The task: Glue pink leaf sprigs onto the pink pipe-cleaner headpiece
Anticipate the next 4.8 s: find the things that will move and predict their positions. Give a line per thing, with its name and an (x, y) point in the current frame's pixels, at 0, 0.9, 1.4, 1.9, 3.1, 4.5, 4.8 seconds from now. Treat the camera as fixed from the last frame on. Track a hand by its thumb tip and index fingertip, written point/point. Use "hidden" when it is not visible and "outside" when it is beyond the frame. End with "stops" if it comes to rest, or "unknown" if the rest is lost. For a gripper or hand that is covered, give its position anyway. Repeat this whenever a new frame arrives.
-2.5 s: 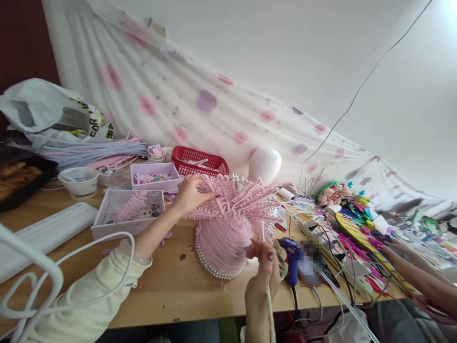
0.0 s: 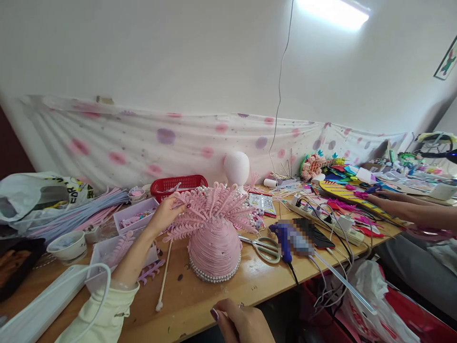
blue hot glue gun: (283, 236) (283, 231) (302, 236) (239, 252) (233, 248) (235, 243) (241, 246)
pink leaf sprig with blue gem: (187, 202) (187, 203) (183, 234) (186, 251) (182, 254) (184, 258) (188, 257)
left hand: (192, 204)/(188, 204) (191, 204)/(187, 206) (174, 234)/(183, 234) (173, 260)/(187, 260) (168, 267)/(183, 263) (169, 270)/(184, 267) (172, 272)/(186, 268)
right hand: (214, 313)/(212, 314) (274, 234)/(283, 242) (281, 231)/(282, 237) (227, 255)/(232, 266) (217, 251)/(223, 259) (223, 242)/(225, 252) (229, 244)/(228, 252)

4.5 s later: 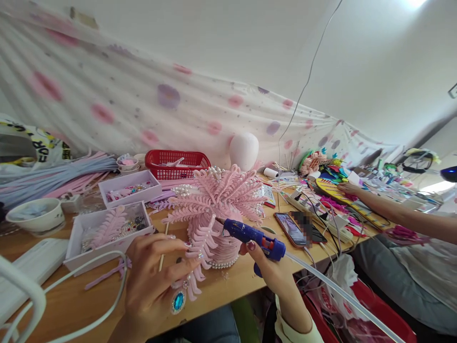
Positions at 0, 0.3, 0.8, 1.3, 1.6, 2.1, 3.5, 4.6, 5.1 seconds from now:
blue hot glue gun: (254, 239) (259, 241) (262, 250) (260, 252) (260, 250) (262, 241) (264, 244) (267, 250) (268, 255)
pink leaf sprig with blue gem: (199, 253) (203, 253) (205, 254) (203, 254) (202, 255) (204, 267) (204, 263) (206, 270) (205, 270)
left hand: (182, 268)/(199, 264) (186, 271)/(201, 264) (191, 271)/(205, 265) (189, 268)/(203, 266) (187, 271)/(202, 267) (186, 284)/(203, 277) (187, 283)/(200, 277) (194, 286)/(203, 279) (194, 290)/(200, 281)
right hand: (245, 239)/(239, 245) (251, 241)/(240, 245) (252, 252)/(247, 262) (252, 258)/(244, 249) (250, 253)/(244, 255) (251, 239)/(246, 249) (256, 242)/(244, 252) (263, 251)/(245, 268) (264, 256)/(247, 272)

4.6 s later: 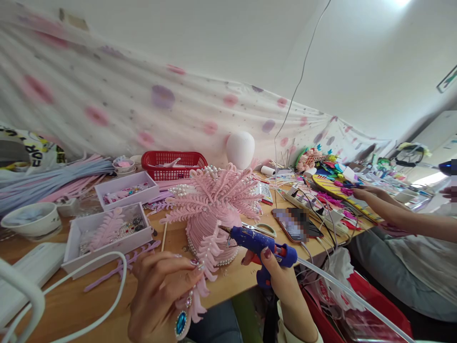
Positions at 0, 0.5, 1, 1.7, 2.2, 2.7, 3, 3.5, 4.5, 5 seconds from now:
blue hot glue gun: (262, 245) (263, 249) (267, 242) (278, 217) stops
pink leaf sprig with blue gem: (204, 266) (203, 266) (196, 265) (173, 237) (171, 176) (182, 179) (186, 180) (191, 182) stops
left hand: (192, 282)/(201, 275) (192, 285)/(198, 277) (179, 285)/(191, 275) (173, 235)/(177, 234) (183, 182)/(178, 179) (185, 185)/(185, 181) (189, 185)/(188, 182) (190, 186)/(190, 182) stops
right hand: (259, 246)/(242, 264) (260, 250)/(245, 267) (265, 239)/(256, 256) (270, 217)/(275, 225) (267, 250)/(270, 250) (251, 248)/(251, 246) (248, 248)/(249, 246) (248, 249)/(248, 247) (253, 246)/(253, 245) (234, 222)/(231, 221)

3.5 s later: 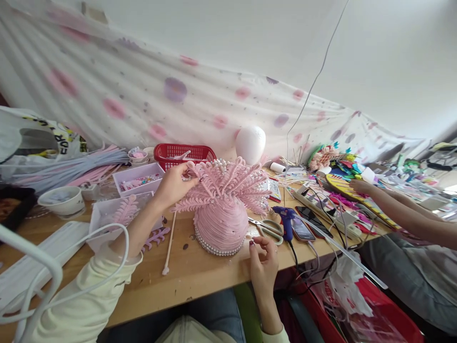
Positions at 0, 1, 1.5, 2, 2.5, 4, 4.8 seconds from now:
left hand: (199, 179)/(199, 174) (198, 181)/(197, 175) (200, 182)/(199, 177) (202, 183)/(203, 180) (202, 185)/(199, 180) (203, 186)/(202, 181) (203, 186)/(205, 182)
right hand: (253, 243)/(253, 241) (258, 240)/(258, 239) (241, 215)/(238, 214) (237, 230)/(233, 228) (231, 231)/(228, 228) (229, 231)/(226, 225) (179, 265)/(169, 261)

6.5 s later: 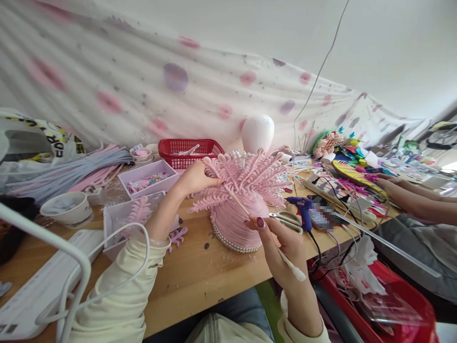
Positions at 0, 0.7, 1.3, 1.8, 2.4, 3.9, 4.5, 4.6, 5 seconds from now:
wooden stick with glue-coated end: (263, 231) (261, 225) (263, 222) (266, 226) (276, 228) (264, 233) (261, 232) (261, 232) (264, 227)
right hand: (258, 221)/(246, 225) (259, 216)/(244, 218) (260, 212)/(245, 220) (269, 214)/(251, 218) (268, 210)/(258, 221) (253, 224)/(250, 229) (251, 220)/(249, 231) (252, 219)/(251, 232) (258, 212)/(252, 228)

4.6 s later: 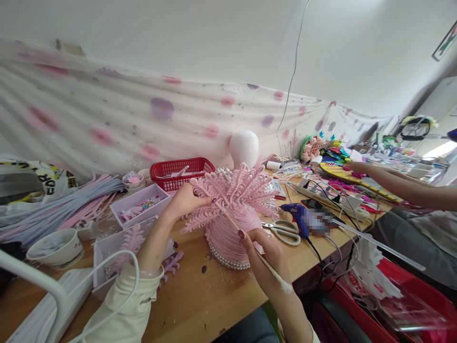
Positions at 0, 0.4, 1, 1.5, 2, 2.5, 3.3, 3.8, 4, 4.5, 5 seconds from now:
wooden stick with glue-coated end: (253, 247) (255, 241) (256, 246) (250, 241) (250, 242) (255, 244) (252, 244) (272, 250) (263, 244) (248, 241) (252, 248)
left hand: (211, 199)/(207, 198) (211, 199)/(209, 195) (211, 195)/(206, 188) (214, 194)/(208, 191) (214, 193)/(209, 190) (216, 193)/(210, 191) (213, 195)/(210, 190) (212, 192)/(206, 183) (209, 194)/(201, 180) (202, 189)/(200, 187) (202, 204)/(204, 195)
right hand: (243, 234)/(244, 247) (247, 226)/(245, 244) (246, 231)/(245, 244) (246, 232)/(244, 245) (245, 232)/(244, 245) (247, 235)/(247, 249) (245, 230)/(244, 247) (263, 229)/(252, 242) (254, 226)/(247, 242) (240, 222)/(240, 241) (243, 226)/(241, 245)

